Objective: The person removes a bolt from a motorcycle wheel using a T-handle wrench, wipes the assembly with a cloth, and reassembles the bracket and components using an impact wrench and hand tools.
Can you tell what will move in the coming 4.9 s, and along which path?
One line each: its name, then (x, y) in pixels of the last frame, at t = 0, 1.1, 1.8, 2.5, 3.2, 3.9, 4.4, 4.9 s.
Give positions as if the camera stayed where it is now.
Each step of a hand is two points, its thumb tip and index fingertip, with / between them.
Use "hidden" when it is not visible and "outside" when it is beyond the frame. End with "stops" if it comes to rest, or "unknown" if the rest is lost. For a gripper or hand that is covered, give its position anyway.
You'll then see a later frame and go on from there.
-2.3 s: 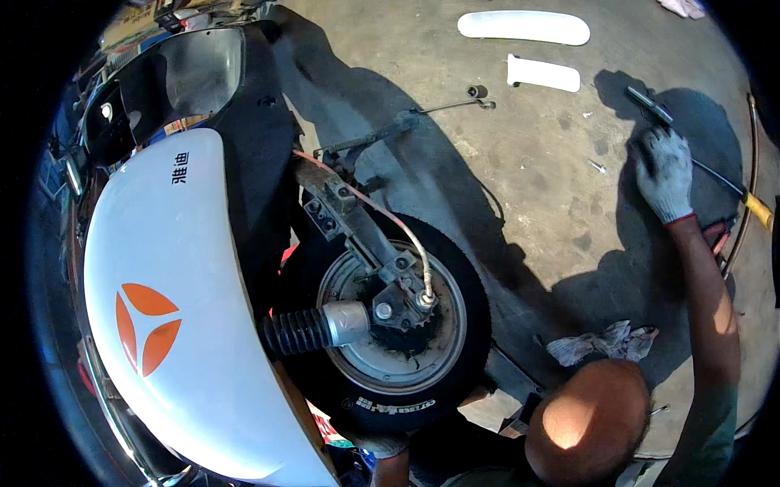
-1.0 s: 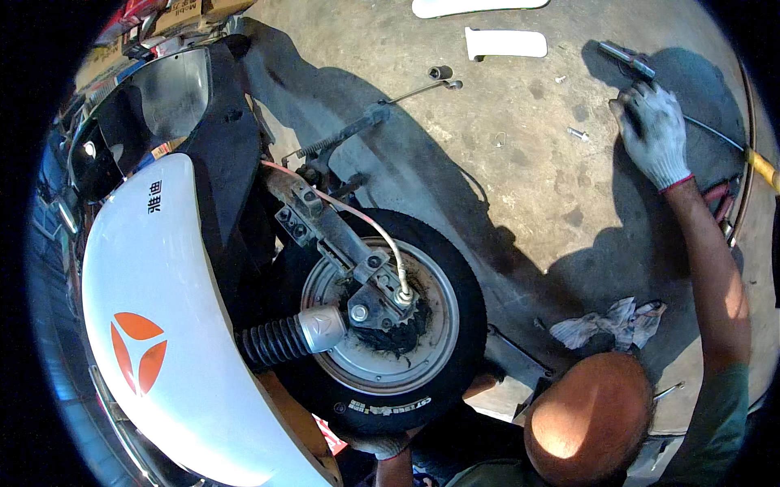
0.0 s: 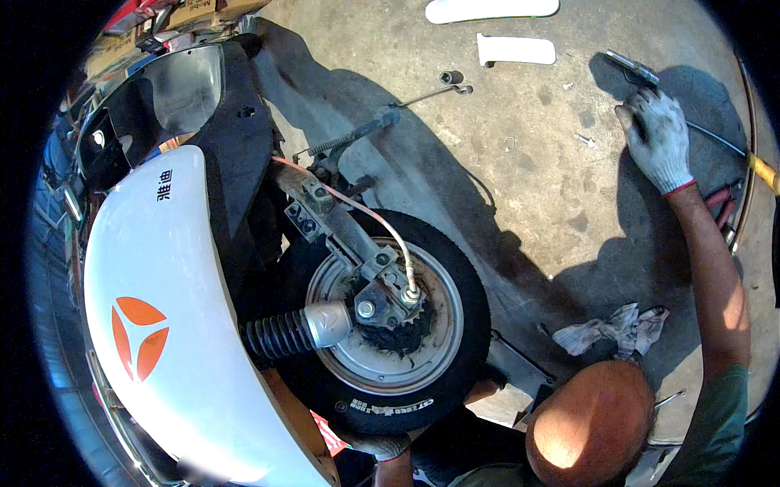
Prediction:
left hand: (353, 412)/(336, 395) (355, 415)/(355, 390) (416, 346)/(419, 337) (415, 319)/(411, 314) (415, 319)/(413, 313) (422, 315)/(410, 309) (418, 313)/(406, 308) (417, 309)/(414, 305)
right hand: (627, 115)/(634, 102) (639, 279)/(647, 267) (479, 438)/(479, 439) (452, 395)/(453, 390) (451, 377)/(453, 376) (439, 351)/(446, 343) (444, 339)/(454, 333) (430, 317)/(436, 316)

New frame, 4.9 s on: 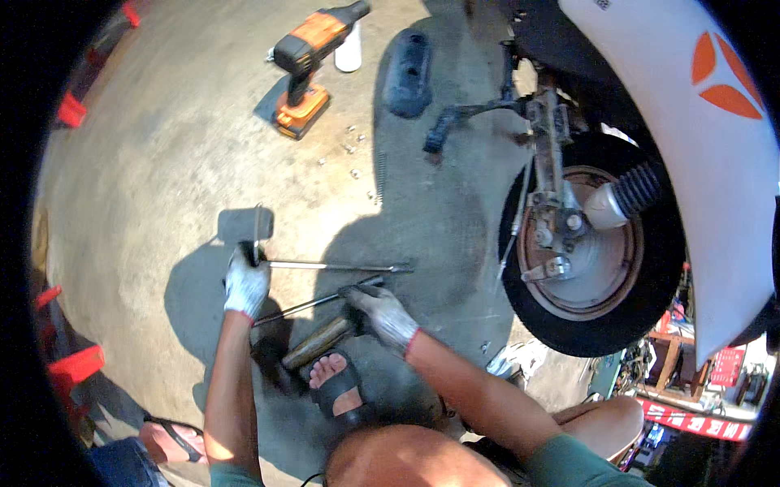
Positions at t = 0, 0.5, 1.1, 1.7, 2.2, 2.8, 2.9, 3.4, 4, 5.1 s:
long silver T-handle wrench: (324, 267) (387, 248) (422, 233) (427, 211) (431, 212) (435, 209) (425, 208) (436, 207) (423, 218) (435, 201)
left hand: (263, 261)/(259, 251) (293, 258)/(300, 256) (333, 223)/(337, 225) (338, 207)/(343, 202) (335, 223)/(342, 208) (295, 221)/(345, 227) (301, 200)/(339, 199) (319, 172)/(324, 179) (322, 173)/(337, 173) (330, 138)/(341, 139)
right hand: (351, 289)/(344, 293) (409, 230)/(390, 237) (457, 215)/(431, 222) (465, 200)/(440, 203) (465, 203)/(441, 205) (467, 200)/(445, 201) (468, 202)/(447, 203) (473, 204)/(451, 202) (481, 211)/(458, 209) (488, 202)/(464, 194)

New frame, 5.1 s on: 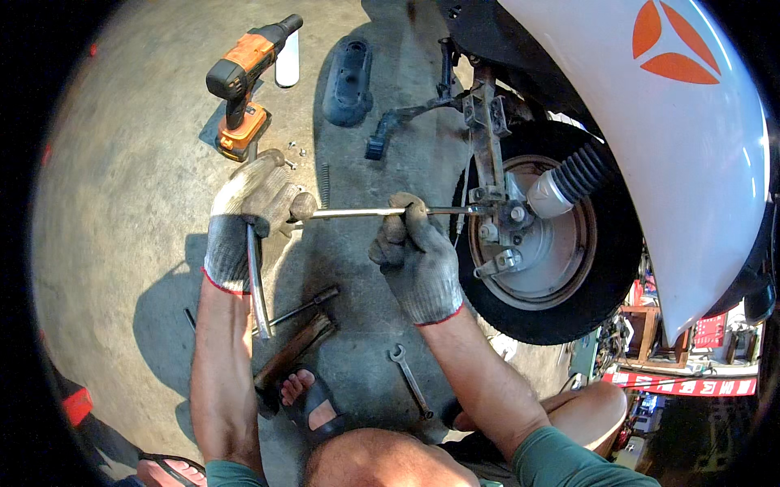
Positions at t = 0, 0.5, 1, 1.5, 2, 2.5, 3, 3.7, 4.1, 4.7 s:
long silver T-handle wrench: (363, 212) (365, 209) (362, 208) (342, 268) (433, 355) (447, 370) (450, 364) stops
thin metal brake cable rod: (459, 226) (459, 226) (459, 226) (459, 226) (459, 226) (459, 226) (464, 221) (458, 230) (458, 230) (456, 248)
left hand: (261, 160)/(273, 159) (254, 151)/(277, 148) (251, 153)/(274, 146) (234, 238)/(249, 231) (374, 291)/(379, 281) (452, 173)/(456, 168) (481, 167)/(492, 173) (475, 172)/(482, 171) (442, 195)/(450, 196) (469, 214)/(465, 214)
right hand: (422, 205)/(397, 200) (421, 204)/(396, 199) (419, 204)/(395, 198) (367, 261)/(355, 258) (460, 347)/(447, 350) (472, 363)/(461, 369) (480, 316)/(463, 308) (501, 282)/(482, 268) (481, 286)/(461, 276) (464, 285)/(442, 284)

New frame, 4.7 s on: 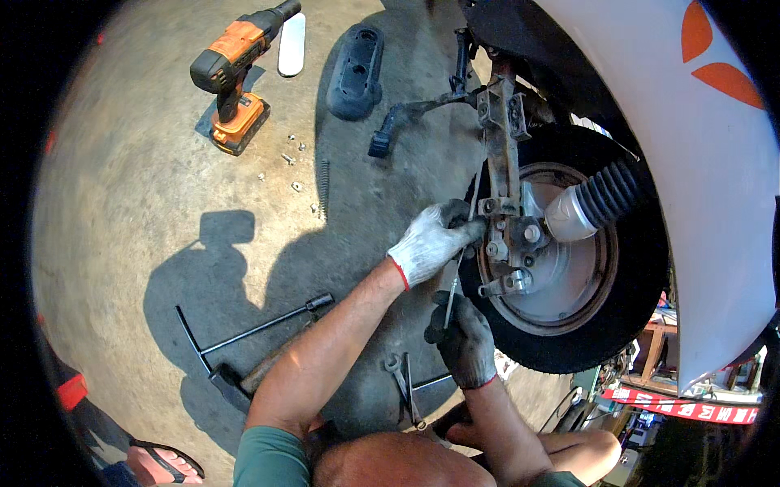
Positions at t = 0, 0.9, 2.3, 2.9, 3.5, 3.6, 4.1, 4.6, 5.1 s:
orange and black impact wrench: (232, 80) (232, 80) (311, 336) (357, 334) (360, 328) (358, 328) (358, 338) stops
thin metal brake cable rod: (458, 265) (459, 259) (470, 240) stops
left hand: (477, 225)/(474, 223) (456, 227)/(456, 216) (312, 347)/(311, 318) (355, 346)/(359, 311) (357, 333)/(357, 303) (355, 333)/(355, 304) (357, 350)/(360, 319) stops
right hand: (466, 303)/(443, 299) (469, 298)/(447, 296) (410, 285)/(381, 247) (430, 286)/(406, 260) (434, 282)/(405, 254) (433, 283)/(404, 255) (428, 294)/(397, 267) (430, 295)/(404, 266) (431, 295)/(406, 266)

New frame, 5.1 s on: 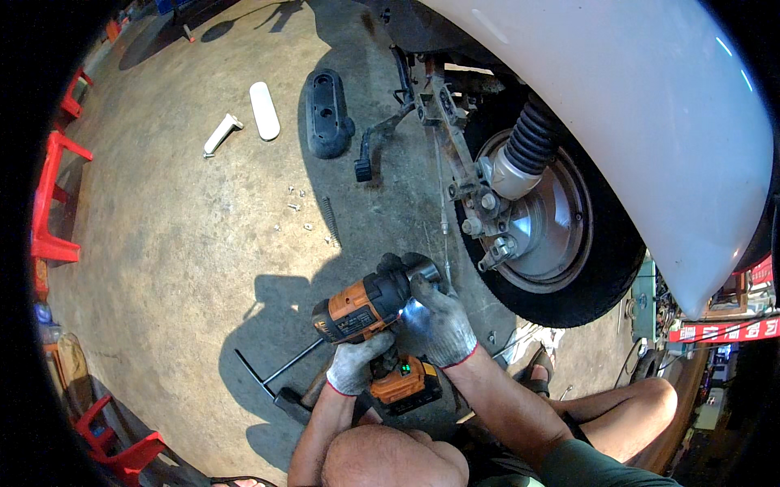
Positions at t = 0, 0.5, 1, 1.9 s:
orange and black impact wrench: (370, 331) (370, 337) (351, 340) (378, 327)
left hand: (387, 341)/(387, 317) (386, 346)/(384, 319) (366, 347)/(369, 337) (395, 340)/(394, 319)
right hand: (422, 281)/(401, 263) (406, 287)/(394, 267) (396, 159)/(422, 134) (425, 285)/(392, 279)

